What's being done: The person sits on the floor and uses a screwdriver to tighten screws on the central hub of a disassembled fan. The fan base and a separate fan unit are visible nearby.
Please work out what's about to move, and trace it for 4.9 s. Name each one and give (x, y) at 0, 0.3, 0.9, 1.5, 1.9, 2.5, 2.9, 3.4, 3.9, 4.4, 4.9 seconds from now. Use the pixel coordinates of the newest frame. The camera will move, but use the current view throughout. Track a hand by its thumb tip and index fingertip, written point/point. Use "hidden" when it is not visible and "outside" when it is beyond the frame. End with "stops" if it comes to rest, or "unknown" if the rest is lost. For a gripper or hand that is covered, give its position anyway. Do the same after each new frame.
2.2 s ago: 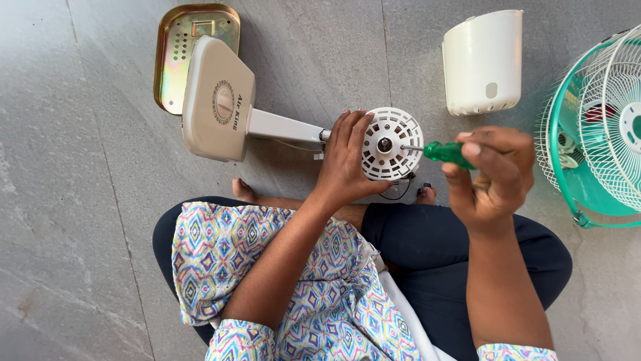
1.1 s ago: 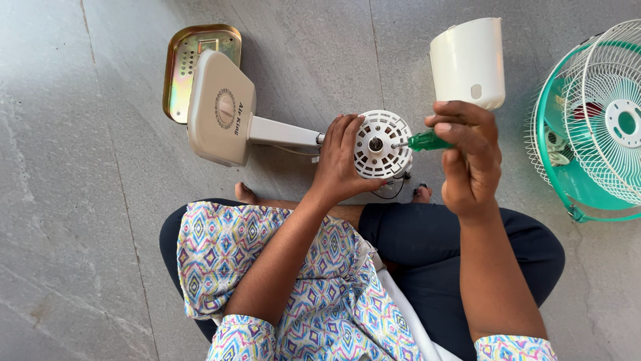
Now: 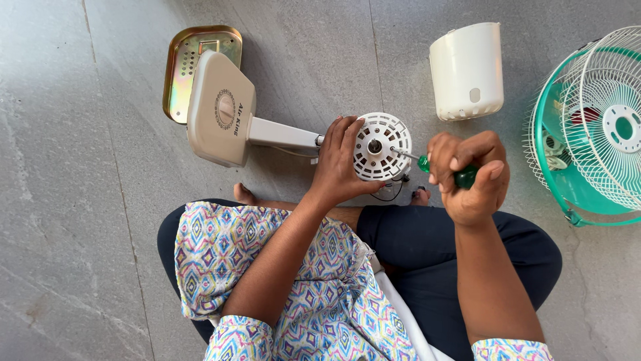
green-handled screwdriver: (426, 164) (434, 154) (430, 134) (428, 148) (422, 149) (427, 145) (423, 152) (418, 153) (424, 156) (438, 158) (436, 189)
right hand: (503, 167)/(462, 162) (452, 173)/(457, 143) (448, 130)/(436, 121) (423, 165)/(451, 152) (423, 170)/(439, 152) (448, 153)/(449, 139) (424, 168)/(440, 154) (434, 186)/(439, 157) (442, 173)/(432, 151) (466, 175)/(450, 150) (420, 210)/(434, 182)

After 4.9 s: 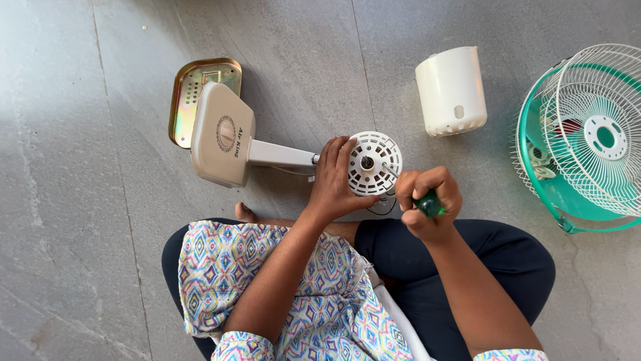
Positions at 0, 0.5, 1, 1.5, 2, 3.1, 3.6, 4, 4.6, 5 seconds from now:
green-handled screwdriver: (421, 201) (439, 181) (441, 175) (429, 172) (423, 174) (416, 177) (427, 167) (415, 160) (415, 167) (409, 165)
right hand: (407, 221)/(420, 195) (419, 176)/(429, 181) (425, 170)/(449, 156) (431, 176)/(462, 155) (411, 197)/(429, 166) (452, 177)/(417, 170) (444, 175)/(451, 156) (442, 170)/(428, 141) (437, 175)/(431, 160) (431, 172)/(415, 155)

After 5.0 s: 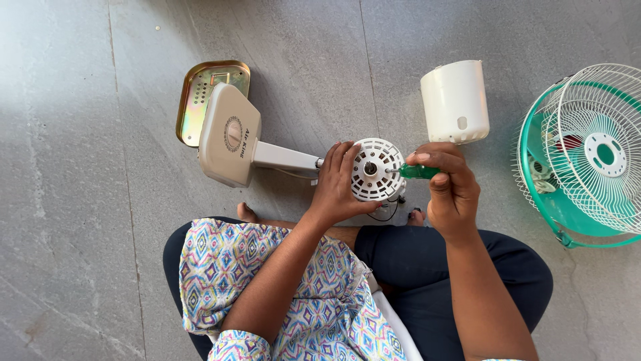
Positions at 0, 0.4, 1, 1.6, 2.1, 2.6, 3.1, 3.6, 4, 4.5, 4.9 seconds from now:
green-handled screwdriver: (413, 171) (420, 178) (426, 185) (406, 180) (401, 173) (409, 166) (411, 168) (409, 166) (416, 169) (411, 164) (412, 169)
right hand: (434, 179)/(419, 161) (449, 174)/(421, 171) (415, 191)/(431, 174) (396, 193)/(401, 165) (404, 190)/(407, 171) (412, 172)/(418, 152) (404, 187)/(421, 157) (414, 173)/(418, 156) (408, 181)/(429, 160) (421, 166)/(423, 157) (406, 178)/(424, 166)

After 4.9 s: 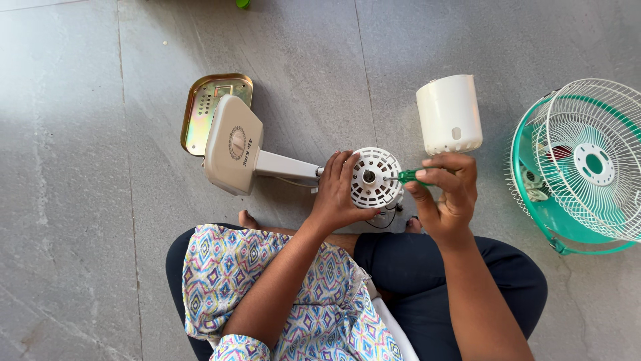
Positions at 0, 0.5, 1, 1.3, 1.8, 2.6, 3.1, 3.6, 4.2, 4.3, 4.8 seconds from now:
green-handled screwdriver: (408, 176) (408, 179) (414, 183) (419, 184) (418, 185) (392, 163) (385, 160) (385, 163) (391, 165) (388, 161) (381, 146)
left hand: (376, 213)/(357, 155) (376, 211)/(356, 155) (376, 205)/(345, 154) (371, 208)/(342, 158) (369, 211)/(336, 165) (362, 205)/(330, 154) (365, 206)/(333, 154) (385, 176)/(389, 140) (404, 172)/(396, 144) (403, 170)/(400, 143) (396, 152)/(395, 133)
right hand: (402, 185)/(418, 173) (405, 188)/(414, 172) (414, 184)/(428, 170) (439, 179)/(439, 171) (421, 187)/(437, 174) (391, 161)/(409, 147) (394, 159)/(383, 148) (389, 166)/(387, 154) (395, 161)/(392, 132) (383, 171)/(383, 143) (369, 186)/(373, 144)

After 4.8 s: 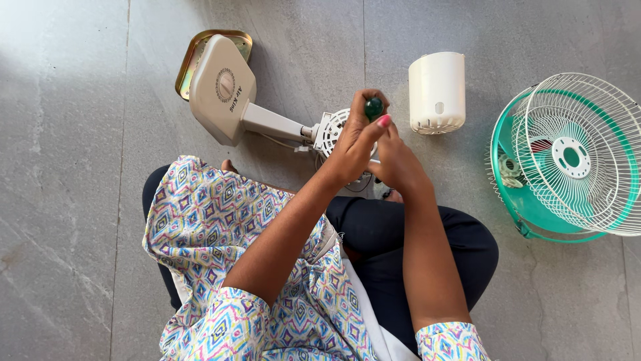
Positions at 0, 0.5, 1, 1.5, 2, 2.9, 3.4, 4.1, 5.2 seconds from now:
green-handled screwdriver: (373, 110) (384, 120) (377, 115) (373, 117) (386, 124) (372, 130) (367, 121) (368, 128) (378, 121)
left hand: (384, 116)/(387, 101) (398, 130)/(390, 109) (392, 125)/(396, 104) (391, 129)/(385, 105) (370, 159)/(366, 106) (345, 181)/(332, 122) stops
right hand: (362, 163)/(371, 123) (359, 171)/(369, 138) (358, 175)/(367, 136) (396, 119)/(398, 91) (407, 113)/(391, 108) (365, 131)/(382, 126) (370, 122)/(372, 135) (388, 105)/(367, 134) (409, 121)/(384, 124)

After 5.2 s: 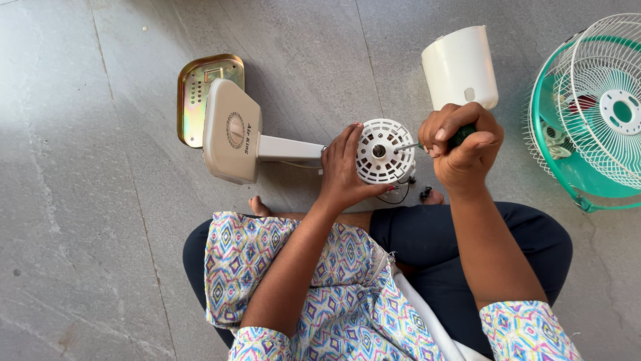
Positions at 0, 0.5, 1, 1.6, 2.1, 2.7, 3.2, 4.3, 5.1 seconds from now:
green-handled screwdriver: (441, 140) (436, 140) (436, 142) (434, 145) (426, 140) (429, 150) (436, 139) (433, 149) (437, 145)
right hand: (488, 142)/(444, 138) (477, 149)/(436, 141) (472, 149)/(433, 144) (468, 154)/(430, 148) (455, 143)/(419, 135) (396, 164)/(415, 141) (423, 144)/(418, 126) (407, 146)/(416, 145) (396, 142)/(410, 125)

